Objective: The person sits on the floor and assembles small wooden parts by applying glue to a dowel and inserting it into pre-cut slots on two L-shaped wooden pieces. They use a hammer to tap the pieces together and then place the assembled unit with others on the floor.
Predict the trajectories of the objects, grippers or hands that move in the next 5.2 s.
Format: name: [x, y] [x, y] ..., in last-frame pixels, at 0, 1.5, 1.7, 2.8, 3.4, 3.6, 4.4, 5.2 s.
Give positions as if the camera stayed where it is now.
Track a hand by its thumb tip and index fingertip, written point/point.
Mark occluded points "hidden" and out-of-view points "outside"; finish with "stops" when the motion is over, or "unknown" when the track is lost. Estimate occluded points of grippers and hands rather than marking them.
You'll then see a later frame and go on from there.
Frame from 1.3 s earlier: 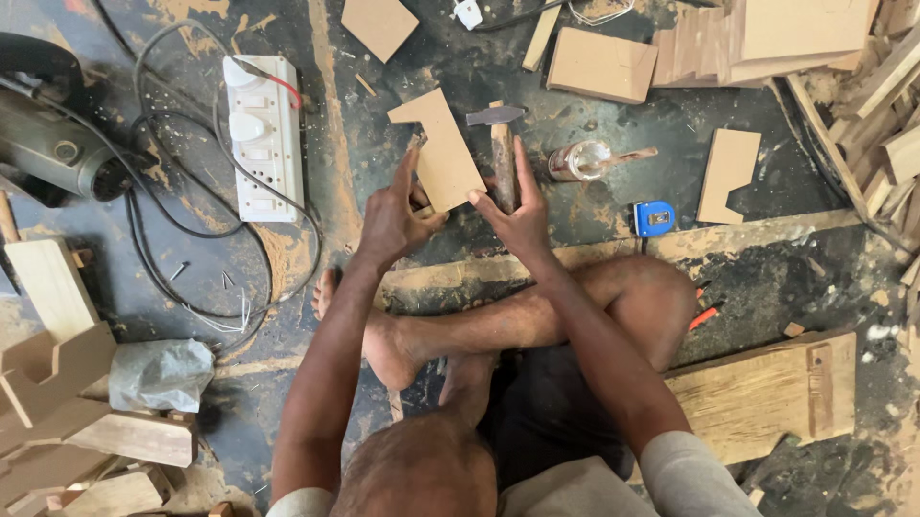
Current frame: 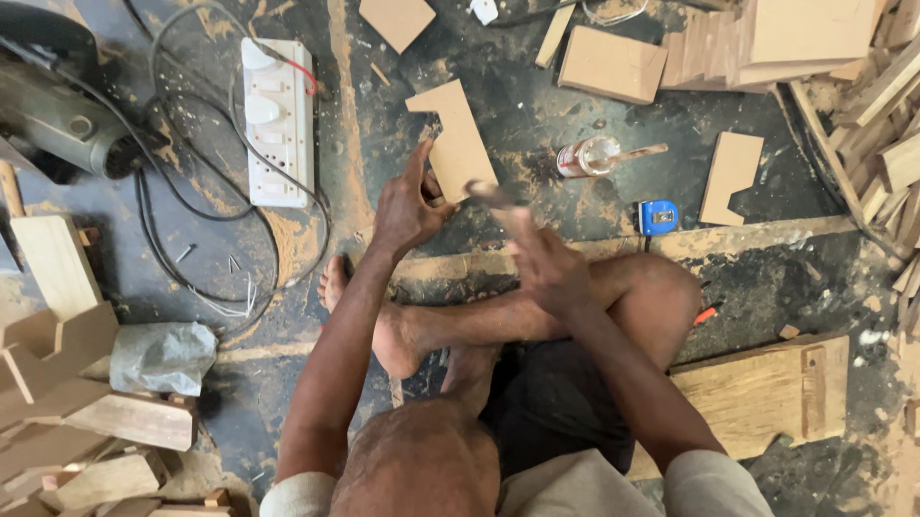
hammer with wooden handle: [510, 218] [507, 219] [537, 210] [540, 225] [505, 209] [500, 218] [495, 214] [524, 206]
right hand: [511, 244]/[524, 203] [512, 247]/[503, 224] [534, 238]/[552, 202] [530, 238]/[554, 207] [510, 237]/[519, 196] [507, 242]/[503, 213] [503, 242]/[506, 203] [526, 235]/[534, 192]

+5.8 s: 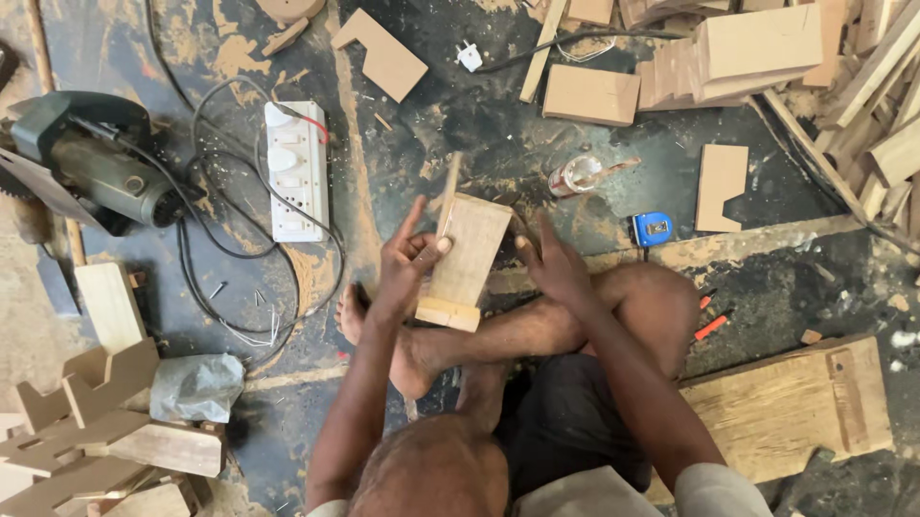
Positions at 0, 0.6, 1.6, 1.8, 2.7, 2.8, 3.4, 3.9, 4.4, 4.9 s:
wooden assembly of board and notched panel: [463, 256] [468, 272] [412, 256] [411, 254] [434, 231] stops
small glue jar: [574, 177] [574, 177] [574, 177] [574, 177] [574, 177] [574, 177] [586, 177] [533, 305] [472, 381] [449, 364]
thin wooden glue stick: [614, 169] [614, 169] [614, 169] [614, 169] [614, 169] [614, 169] [642, 179] [615, 318] [533, 410] [495, 501]
left hand: [447, 248]/[421, 201] [426, 217]/[435, 238] [375, 276]/[372, 261] [372, 273]/[367, 260] [400, 296]/[391, 286] [404, 293]/[401, 285] [359, 336]/[343, 326] outside [457, 369]/[444, 323] [444, 355]/[431, 321]
right hand: [517, 240]/[542, 198] [480, 300]/[487, 243] [493, 250]/[488, 214] [527, 257]/[533, 206] [555, 238]/[583, 207] [565, 228]/[601, 195] [570, 179]/[663, 138] [526, 310]/[627, 233] [486, 414]/[529, 302] [498, 395]/[510, 396]

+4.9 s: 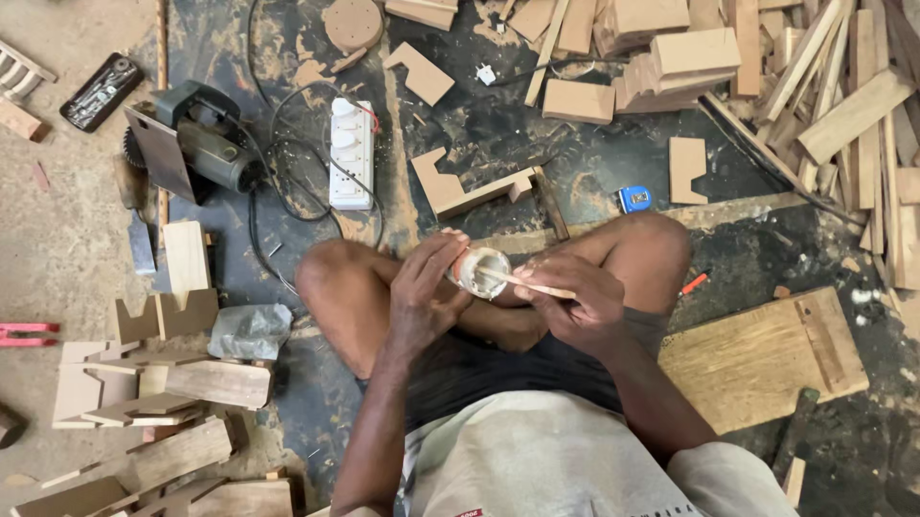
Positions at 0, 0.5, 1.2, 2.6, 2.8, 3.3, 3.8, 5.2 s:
small glue jar: [479, 270] [467, 269] [461, 257] [407, 249] stops
thin wooden glue stick: [528, 283] [521, 277] [548, 239] [503, 227] [505, 225] [509, 226] [506, 230] [513, 224]
left hand: [470, 285]/[463, 241] [458, 285]/[451, 240] [456, 277]/[443, 230] [420, 260]/[389, 228] stops
right hand: [520, 285]/[530, 274] [507, 285]/[515, 271] [582, 242]/[592, 230] [520, 230]/[533, 224] [524, 229]/[537, 225] [528, 228]/[537, 229] [523, 228]/[528, 230] [527, 227]/[541, 223]

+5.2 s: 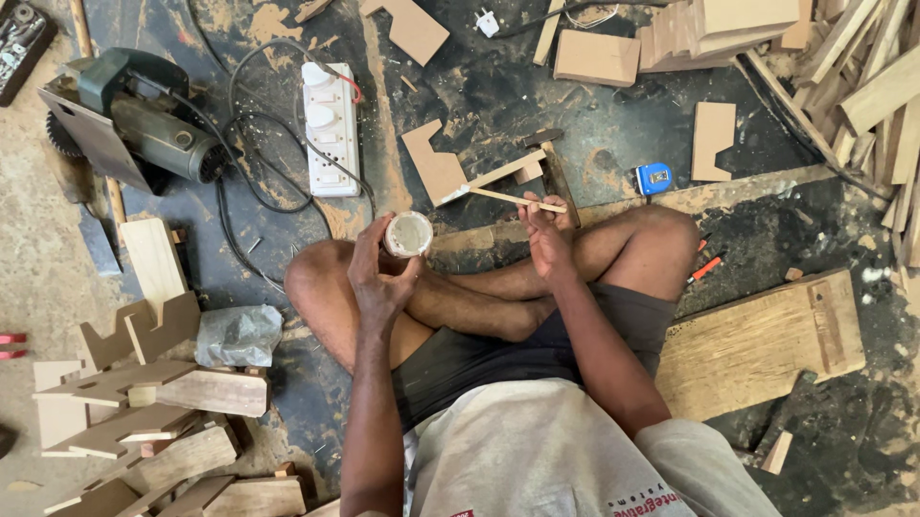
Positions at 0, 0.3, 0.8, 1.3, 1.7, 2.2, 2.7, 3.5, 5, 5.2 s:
small glue jar: [408, 237] [409, 238] [411, 239] [411, 238] [413, 239] [413, 238] [424, 239] [432, 242] [393, 245] [395, 246]
thin wooden glue stick: [516, 200] [521, 200] [523, 196] [518, 200] [516, 200] [540, 207] [544, 244] [476, 250] [422, 253] [428, 254]
left hand: [418, 250]/[386, 217] [417, 250]/[386, 219] [418, 249]/[390, 216] [418, 250]/[389, 216] [418, 249]/[391, 217] [419, 248]/[392, 216] [422, 250]/[400, 219] [428, 252]/[410, 220] [410, 249]/[367, 224] [413, 249]/[371, 222]
right hand: [531, 201]/[545, 193] [538, 201]/[553, 195] [540, 203]/[553, 197] [535, 205]/[548, 197] [534, 206]/[549, 204] [561, 216]/[576, 210] [571, 250]/[592, 238] [466, 289]/[478, 265] [461, 246]/[479, 188] [451, 254]/[464, 196]

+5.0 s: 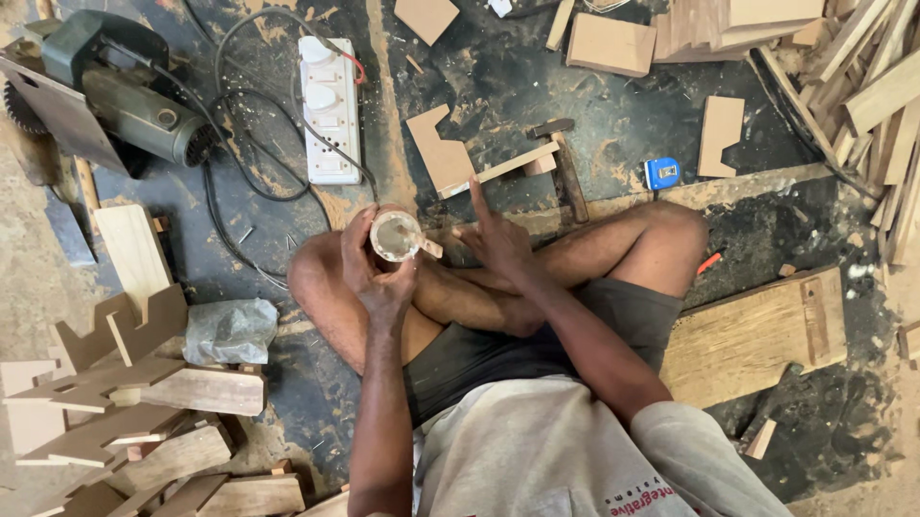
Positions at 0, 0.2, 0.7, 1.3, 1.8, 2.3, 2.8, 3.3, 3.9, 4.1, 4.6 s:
small glue jar: [395, 237] [398, 236] [400, 236] [400, 235] [401, 234] [400, 233] [390, 236] [386, 216] [399, 199] [404, 199] [448, 226]
thin wooden glue stick: [425, 246] [432, 245] [434, 244] [435, 242] [434, 242] [433, 241] [424, 242] [423, 205] [444, 188] [447, 188] [495, 212]
left hand: [412, 240]/[369, 215] [415, 240]/[373, 213] [416, 241]/[375, 213] [416, 242]/[376, 212] [411, 241]/[376, 210] [407, 242]/[375, 210] [397, 240]/[362, 211] [393, 232]/[377, 199] [411, 212]/[393, 177] [416, 211]/[394, 176] [435, 234]/[409, 206]
right hand: [459, 235]/[479, 176] [449, 243]/[465, 184] [445, 245]/[442, 190] [435, 245]/[432, 194] [467, 237]/[456, 182] [472, 232]/[473, 171] [466, 251]/[471, 189] [417, 274]/[429, 243] [429, 236]/[432, 218] [430, 235]/[442, 227] [433, 237]/[462, 240]

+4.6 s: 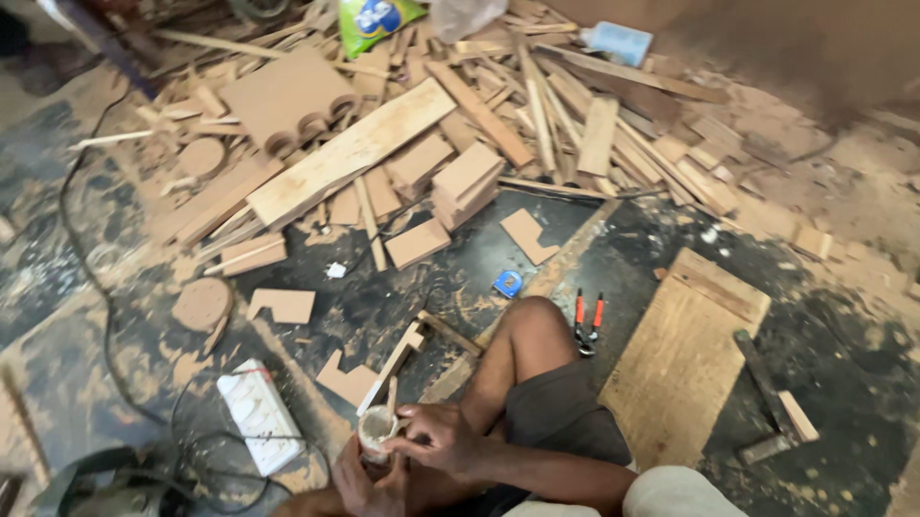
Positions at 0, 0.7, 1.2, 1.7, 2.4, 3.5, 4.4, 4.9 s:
small glue jar: [377, 432] [442, 320] [451, 294] [457, 289] [449, 291] stops
thin wooden glue stick: [391, 399] [461, 306] [459, 279] [468, 274] [461, 274] stops
notched brown wooden panel: [286, 306] [286, 306] [286, 306] [286, 306] [289, 302] [379, 370] [353, 375] [354, 375]
left hand: [398, 442]/[359, 436] [376, 469]/[343, 465] [387, 456]/[373, 451] [374, 448]/[360, 443] [345, 316]/[294, 303] [431, 388]/[369, 350] [385, 394]/[355, 368] [395, 408]/[382, 388]
right hand: [387, 448]/[409, 432] [454, 334]/[480, 278] [454, 299]/[478, 247] [459, 300]/[490, 246] [503, 341]/[517, 304] [435, 361]/[430, 332] [396, 374]/[376, 318] [396, 376]/[376, 325]

